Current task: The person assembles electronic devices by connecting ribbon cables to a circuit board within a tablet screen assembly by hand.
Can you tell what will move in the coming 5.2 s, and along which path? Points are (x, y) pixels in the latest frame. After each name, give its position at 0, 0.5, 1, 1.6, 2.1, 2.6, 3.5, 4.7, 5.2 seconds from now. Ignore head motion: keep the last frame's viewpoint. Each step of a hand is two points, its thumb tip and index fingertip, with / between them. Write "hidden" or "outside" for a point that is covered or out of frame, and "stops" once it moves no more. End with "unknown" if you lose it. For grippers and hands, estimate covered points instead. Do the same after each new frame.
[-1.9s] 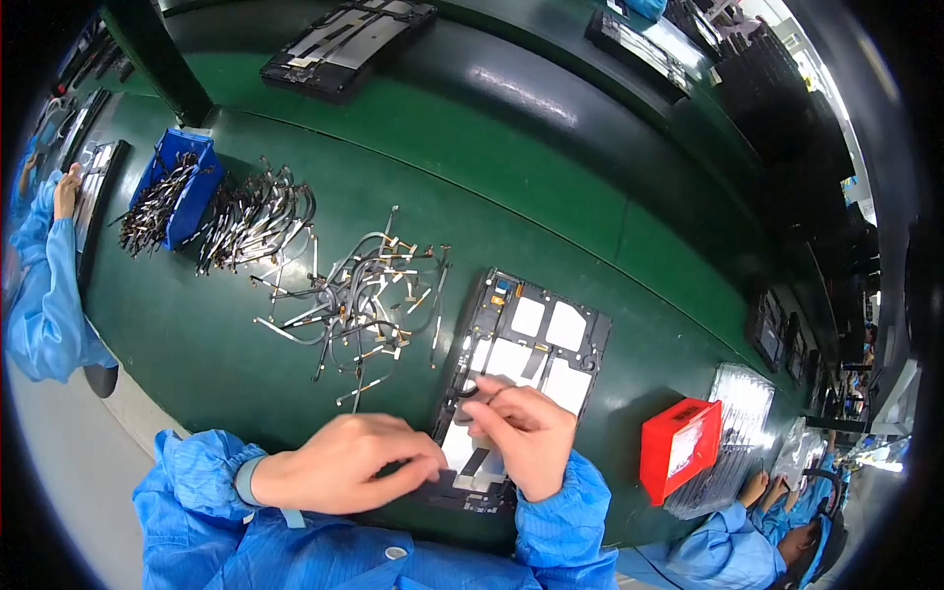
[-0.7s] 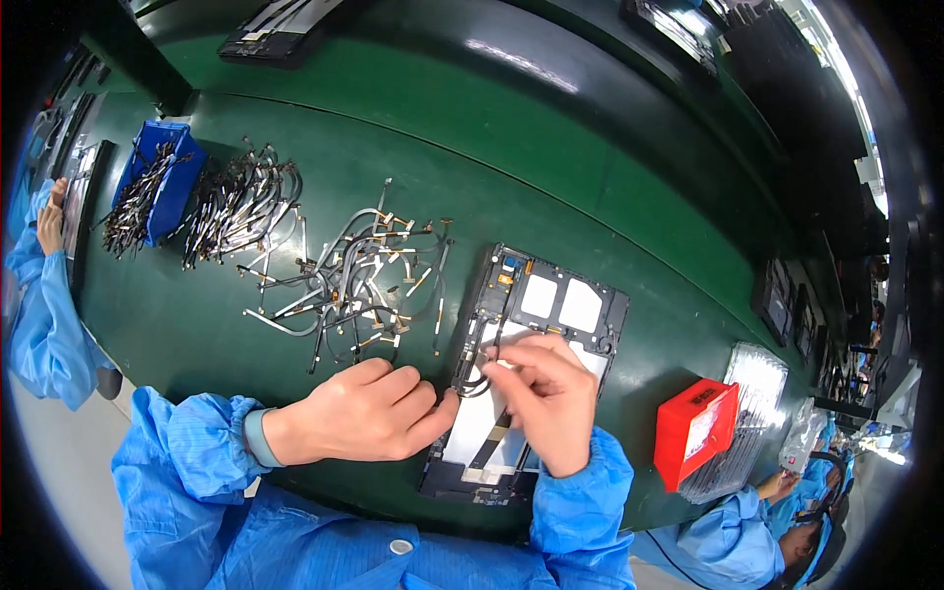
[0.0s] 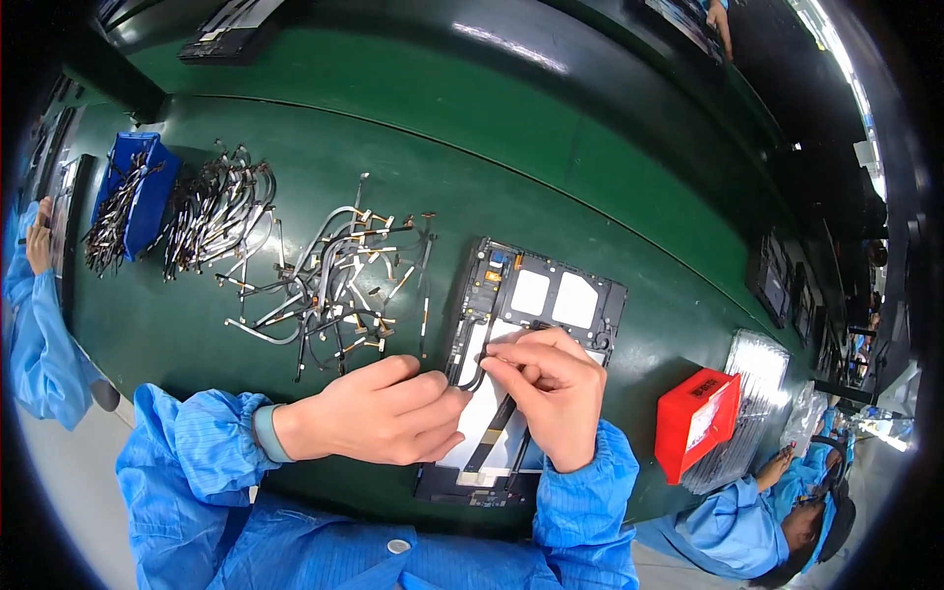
open black tablet assembly: (524, 370) (524, 370) (524, 370) (524, 370) (524, 370) (531, 373) (563, 88) (498, 52) (423, 20)
loose tangle of ribbon cables: (330, 277) (330, 277) (330, 277) (330, 277) (330, 277) (330, 277) (330, 277) (353, 289) (368, 278)
left hand: (449, 426)/(449, 400) (450, 427)/(445, 414) (451, 426)/(444, 414) (453, 425)/(446, 415) (455, 423)/(441, 422) (455, 478)/(452, 417) (398, 264)/(401, 252) (383, 273)/(387, 263) (263, 179)/(267, 167)
right hand: (489, 364)/(494, 347) (498, 349)/(506, 333) (498, 351)/(504, 334) (501, 349)/(504, 334) (513, 393)/(501, 347) (576, 436)/(623, 390) (587, 174)/(582, 151) (509, 168)/(505, 150) (436, 213)/(433, 195)

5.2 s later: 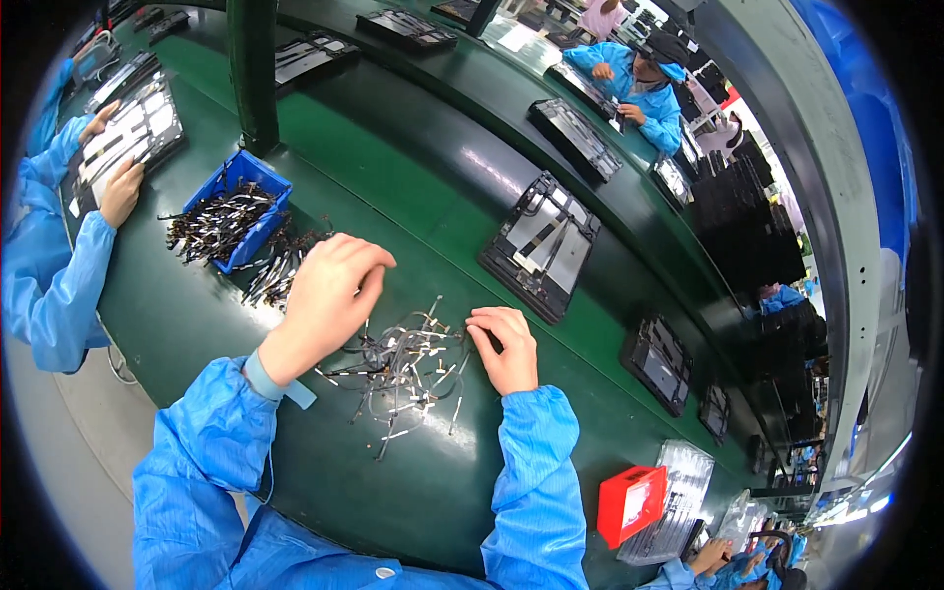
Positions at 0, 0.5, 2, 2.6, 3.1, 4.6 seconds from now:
open black tablet assembly: (658, 364) (658, 364) (658, 364) (658, 364) (658, 364) (571, 452)
thin black ribbon cable: (460, 333) (460, 334) (542, 473) (541, 501) (517, 501) (512, 481)
left hand: (377, 272)/(383, 265) (384, 321)/(400, 310) (492, 509)/(519, 495) (506, 539)/(518, 524) (478, 523)/(488, 516) (509, 490)/(509, 500)
right hand: (467, 332)/(468, 319) (494, 333)/(491, 325) (540, 486)/(549, 470) (565, 510)/(566, 507) (640, 493)/(650, 481) (572, 461)/(604, 437)

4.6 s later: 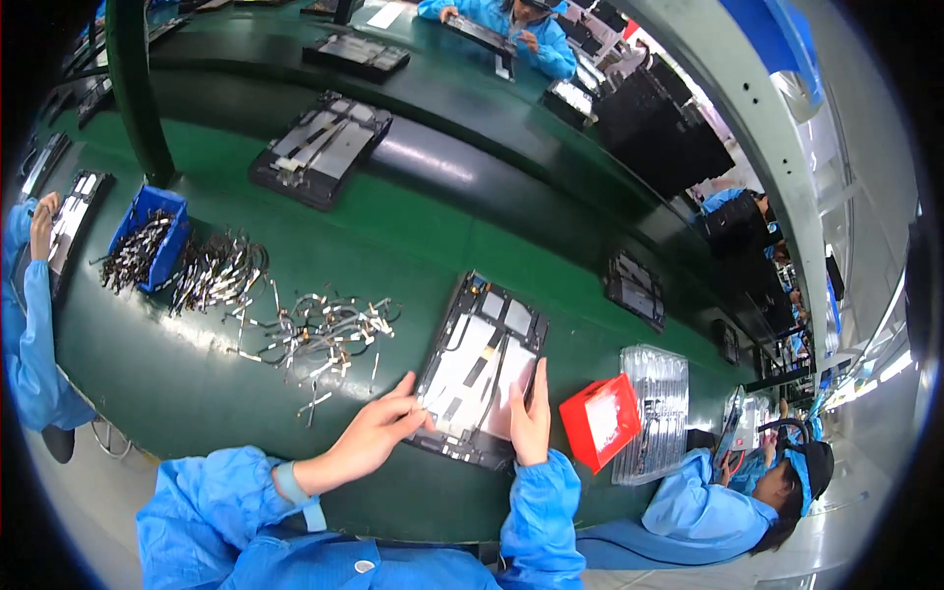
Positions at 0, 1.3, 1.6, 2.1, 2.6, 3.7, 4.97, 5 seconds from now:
open black tablet assembly: (479, 370) (465, 390) (465, 390) (465, 390) (465, 390) (465, 390) (446, 209) (447, 204)
thin black ribbon cable: (426, 413) (434, 394) (429, 392) (437, 395) (436, 390) (441, 376) hidden hidden
left hand: (424, 422)/(431, 435) (393, 425)/(404, 405) (401, 419)/(408, 404) (388, 422)/(406, 410) (402, 419)/(425, 402) (420, 416)/(411, 417) (377, 473)/(381, 450) (375, 480)/(383, 459)
right hand: (507, 388)/(539, 358) (438, 401)/(436, 382) (436, 401)/(434, 383) (446, 390)/(451, 367) (446, 390)/(446, 373) (454, 391)/(453, 366) (491, 219)/(511, 202) (488, 205)/(508, 189)

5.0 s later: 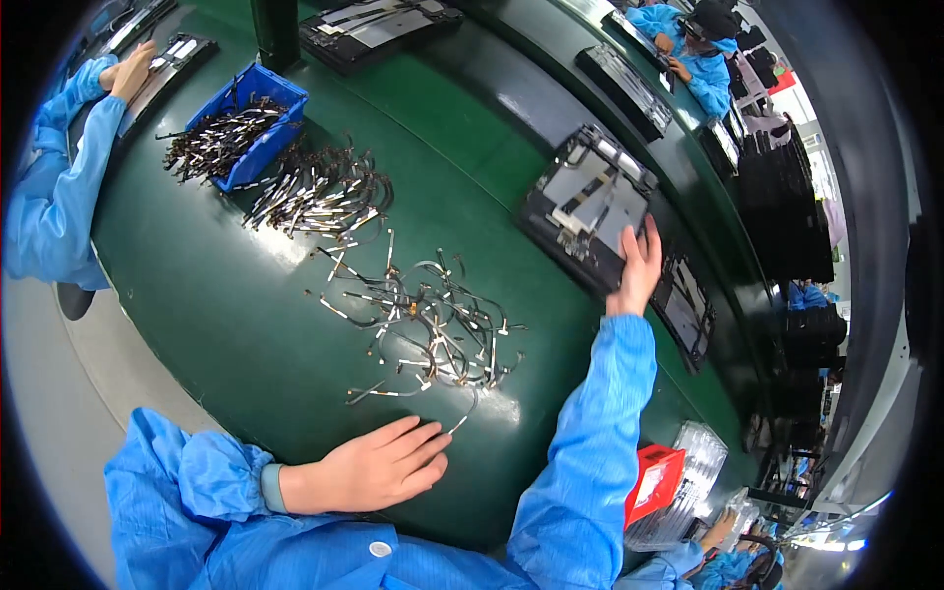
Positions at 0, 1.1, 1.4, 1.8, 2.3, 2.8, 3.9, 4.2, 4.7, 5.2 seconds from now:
open black tablet assembly: (590, 211) (526, 127) stops
open black tablet assembly: (686, 310) (686, 310) (686, 310) (686, 310) (686, 310) (686, 310) (686, 310) (686, 310) (611, 337) (558, 385)
thin black ribbon cable: hidden hidden hidden (472, 287) (510, 421) (529, 474) (587, 192) (585, 193) (543, 461) (497, 470)
loose tangle of ribbon cables: (428, 319) (424, 349) (427, 351) (417, 355) stops
left hand: (421, 479)/(437, 460) (378, 423)/(391, 388) (384, 399)/(403, 375) (363, 355)/(391, 339) (457, 446)/(486, 431) (486, 499)/(529, 471) (557, 207)/(544, 218) (568, 205)/(560, 214) (516, 465)/(495, 473) (476, 483)/(470, 486)
right hand: (627, 227)/(646, 216) (463, 376)/(461, 328) (464, 283)/(457, 255) (516, 281)/(511, 263) (536, 397)/(539, 374) (523, 486)/(540, 472) (659, 463)/(668, 457) (644, 311)/(665, 310) (676, 321)/(688, 302) (604, 383)/(642, 369)

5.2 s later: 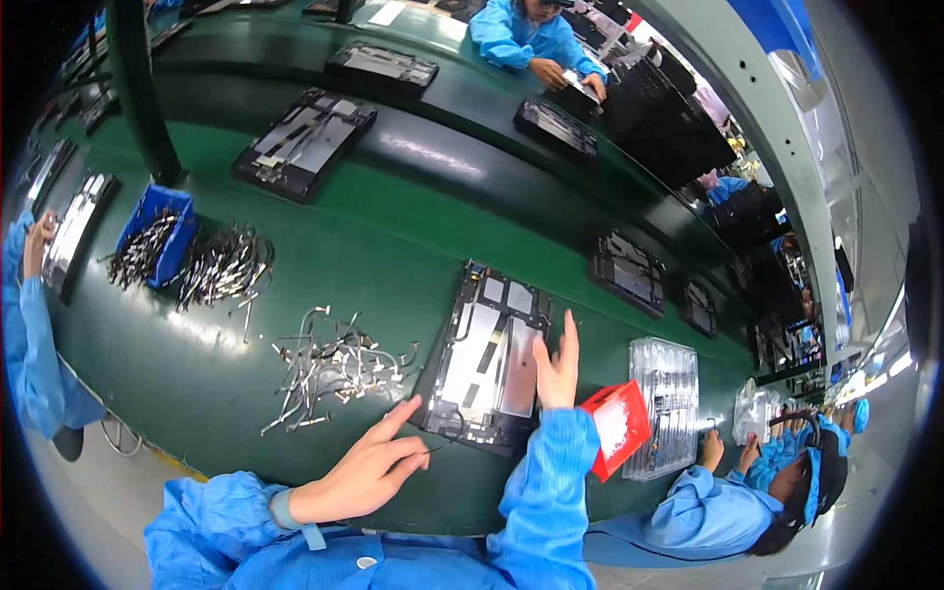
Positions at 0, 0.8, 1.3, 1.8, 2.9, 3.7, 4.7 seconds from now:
thin black ribbon cable: (438, 447) (438, 416) (449, 409) (449, 364) (455, 356) (460, 345) (449, 352)
left hand: (421, 464)/(420, 471) (432, 438)/(425, 435) (435, 437)/(427, 430) (415, 396)/(427, 374) (429, 394)/(434, 376) (444, 399)/(437, 394) (418, 410)/(431, 360)
right hand: (535, 341)/(568, 314) (463, 434)/(442, 405) (462, 398)/(455, 382) (458, 369)/(458, 352) (463, 367)/(465, 350) (467, 351)/(471, 337) (530, 379)/(540, 349)

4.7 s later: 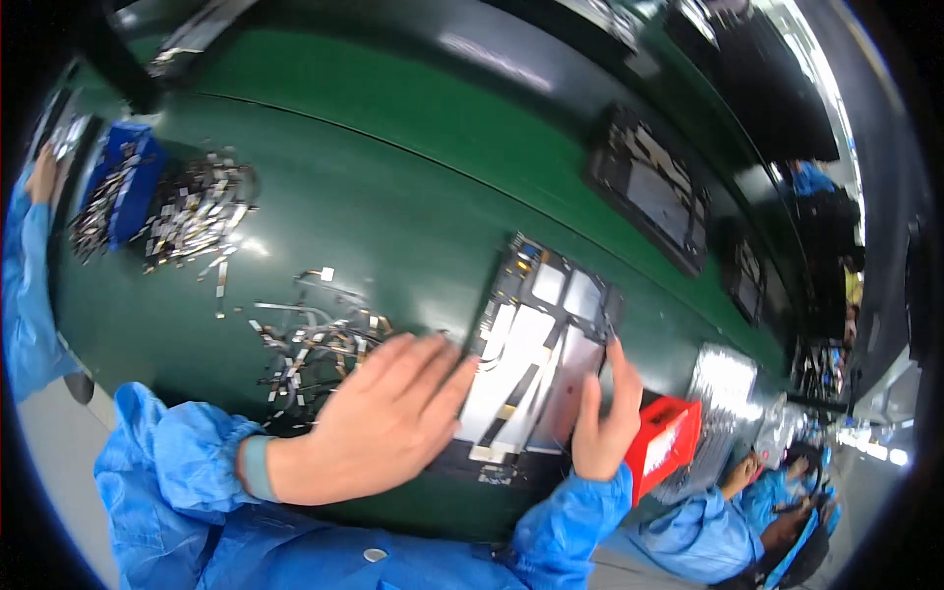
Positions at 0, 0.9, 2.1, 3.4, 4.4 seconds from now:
open black tablet assembly: (528, 364) (557, 209) outside stops
thin black ribbon cable: hidden hidden (488, 405) (500, 483) (455, 69)
left hand: (445, 423)/(473, 362) (437, 339)/(437, 312) (446, 439)/(467, 425) (430, 512)/(472, 503) (425, 106)/(425, 113)
right hand: (591, 382)/(612, 347) (624, 253)/(669, 205) (506, 385)/(518, 356) (678, 445)/(684, 439) (690, 411)/(702, 406)

